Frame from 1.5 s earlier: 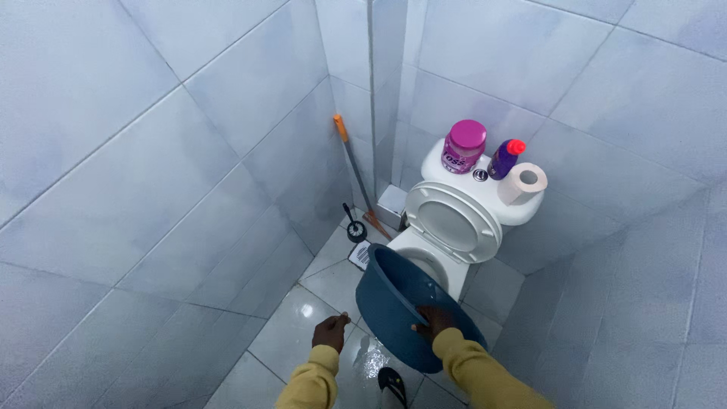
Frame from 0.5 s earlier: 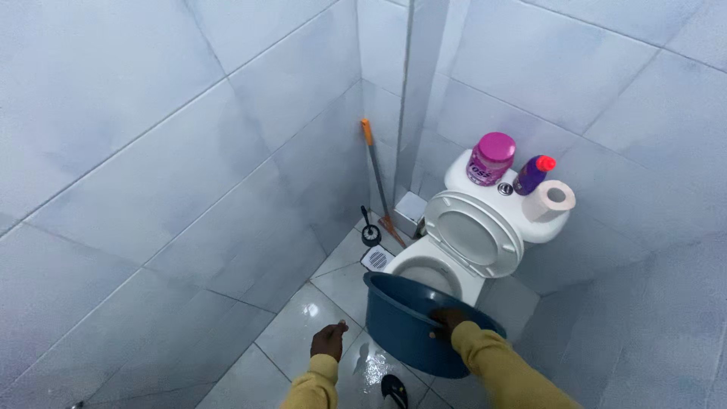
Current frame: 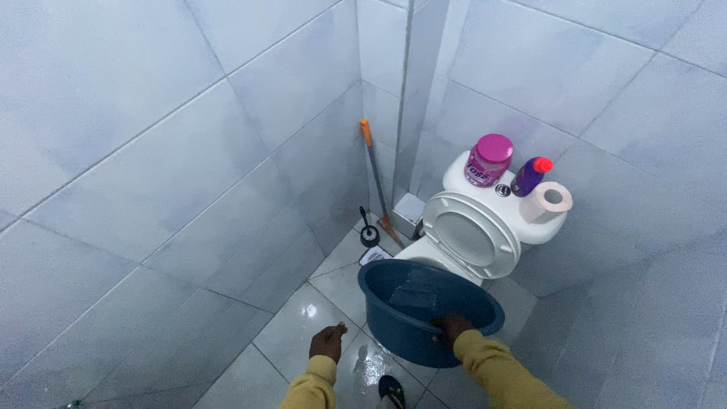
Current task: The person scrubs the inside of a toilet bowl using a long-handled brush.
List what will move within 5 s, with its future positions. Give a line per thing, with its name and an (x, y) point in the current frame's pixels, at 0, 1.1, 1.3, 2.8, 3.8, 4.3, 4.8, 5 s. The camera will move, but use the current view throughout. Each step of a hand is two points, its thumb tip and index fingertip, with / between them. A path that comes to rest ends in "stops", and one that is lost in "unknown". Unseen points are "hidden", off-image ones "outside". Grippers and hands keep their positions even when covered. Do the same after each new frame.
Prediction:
blue plastic basin: (425, 311) (419, 315) (397, 314) (347, 302) (349, 319) (340, 316) (346, 325) (340, 313)
left hand: (342, 322)/(345, 330) (356, 332)/(354, 343) (356, 333)/(338, 345) (291, 356)/(287, 350) (289, 368)/(286, 361) (287, 368)/(281, 369) (289, 371)/(285, 372) (287, 368)/(284, 367)
right hand: (435, 336)/(433, 324) (430, 343)/(422, 336) (426, 371)/(409, 356) (387, 355)/(407, 362) (392, 379)/(403, 379) (393, 374)/(395, 379) (391, 385)/(402, 385) (392, 371)/(396, 373)

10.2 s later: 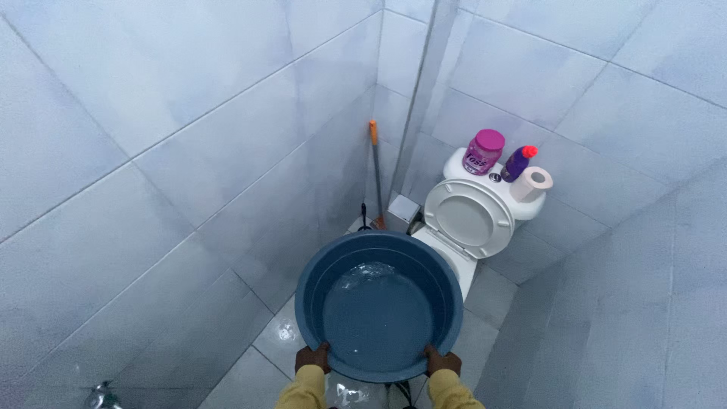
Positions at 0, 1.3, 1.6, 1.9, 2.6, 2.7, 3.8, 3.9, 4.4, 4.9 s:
blue plastic basin: (378, 307) (374, 286) (362, 286) (349, 296) (367, 278) (369, 277) (364, 286) (365, 281) (363, 296) (360, 287)
left hand: (328, 342)/(324, 355) (321, 336)/(323, 347) (312, 334)/(306, 338) (304, 350)/(303, 360) (321, 342)/(320, 355) (323, 338)/(318, 347) (320, 349)/(315, 362) (320, 343)/(316, 352) (321, 351)/(320, 370) (318, 351)/(320, 373)
right hand: (425, 348)/(431, 360) (421, 335)/(430, 343) (413, 332)/(417, 333) (405, 335)/(410, 341) (424, 334)/(427, 333) stops

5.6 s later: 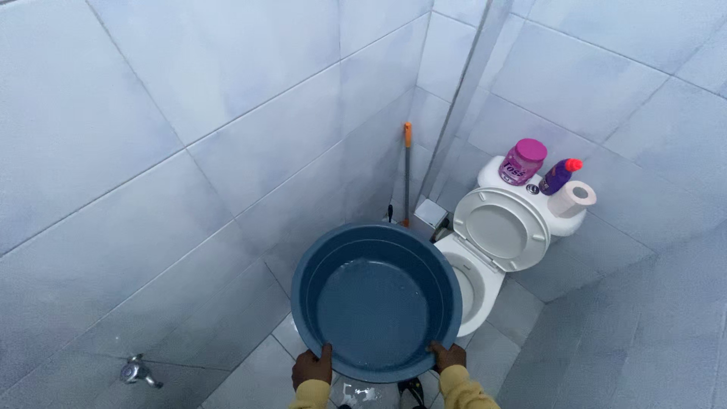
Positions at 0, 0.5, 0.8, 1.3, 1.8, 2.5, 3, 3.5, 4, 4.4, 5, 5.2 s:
blue plastic basin: (376, 302) (376, 291) (379, 286) (381, 294) (377, 301) (368, 294) (371, 302) (369, 310) (371, 322) (369, 324) (357, 320) (361, 320)
left hand: (329, 345)/(324, 369) (328, 344)/(325, 356) (329, 342)/(326, 348) (329, 345)/(331, 357) (329, 347)/(332, 368) (321, 352)/(323, 372) (327, 356)/(327, 372) (327, 361)/(330, 385) (336, 368)/(331, 385) (335, 379)/(332, 392) (326, 384)/(325, 391) (327, 381)/(324, 384)
right hand: (429, 342)/(433, 353) (430, 339)/(431, 338) (433, 340)/(436, 340) (433, 340)/(439, 346) (431, 343)/(438, 346) (426, 338)/(428, 336) (429, 340)/(432, 343) (427, 344)/(431, 350) (431, 347)/(434, 353) (428, 349)/(432, 354) (413, 354)/(439, 332) (416, 366)/(445, 335)

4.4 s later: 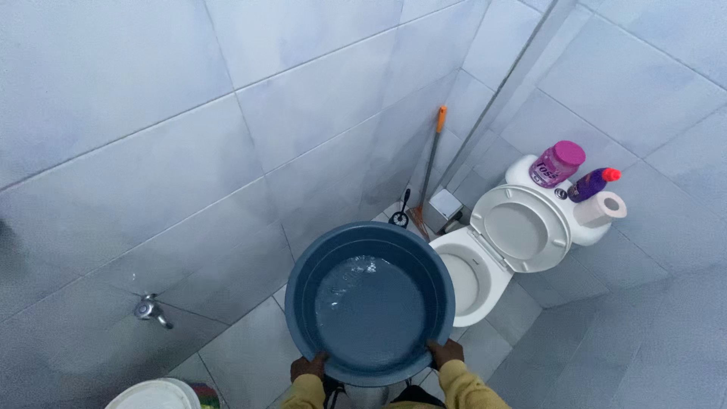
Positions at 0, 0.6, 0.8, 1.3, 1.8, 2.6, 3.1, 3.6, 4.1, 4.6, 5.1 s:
blue plastic basin: (369, 304) (357, 299) (360, 299) (347, 305) (349, 308) (369, 300) (351, 298) (355, 297) (347, 284) (340, 301) (340, 298)
left hand: (329, 352)/(323, 363) (319, 355)/(317, 361) (321, 352)/(317, 354) (308, 356)/(307, 362) (301, 361)/(298, 360) (339, 373)/(332, 375) (337, 364)/(334, 365) (351, 362)/(342, 367) (343, 351)/(336, 356) (343, 363)/(332, 368) (366, 355)/(355, 360)
right hand: (425, 338)/(427, 343) (409, 340)/(437, 323) (410, 352)/(442, 327) (403, 360)/(421, 314) (404, 358)/(406, 331) (417, 333)/(409, 323) (403, 326)/(396, 307) (410, 313)/(399, 296) (403, 312)/(395, 303) (407, 324)/(398, 311) (413, 337)/(405, 323)

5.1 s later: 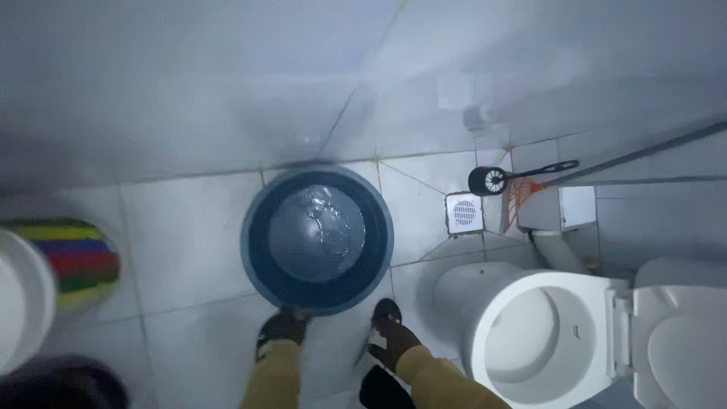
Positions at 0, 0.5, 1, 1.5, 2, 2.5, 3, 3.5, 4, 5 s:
black-handled toilet brush: (527, 174) (527, 174) (527, 174) (527, 174) (527, 174) (527, 174) (527, 190) (503, 211) (514, 205) (555, 245)
left hand: (307, 313)/(293, 305) (290, 302)/(283, 300) (351, 275)/(355, 276) (403, 269)/(404, 279) (420, 275)/(430, 285) (446, 256)/(450, 267) (449, 287)/(447, 297) (444, 271)/(441, 277) (423, 260)/(424, 272) (449, 270)/(446, 271)
right hand: (369, 350)/(374, 322) (344, 335)/(359, 310) (389, 321)/(392, 305) (442, 299)/(446, 291) (451, 297)/(451, 288) (482, 246)/(488, 238) (496, 213)/(501, 203) (487, 219)/(489, 214) (499, 238)/(501, 239) (492, 292)/(475, 288)

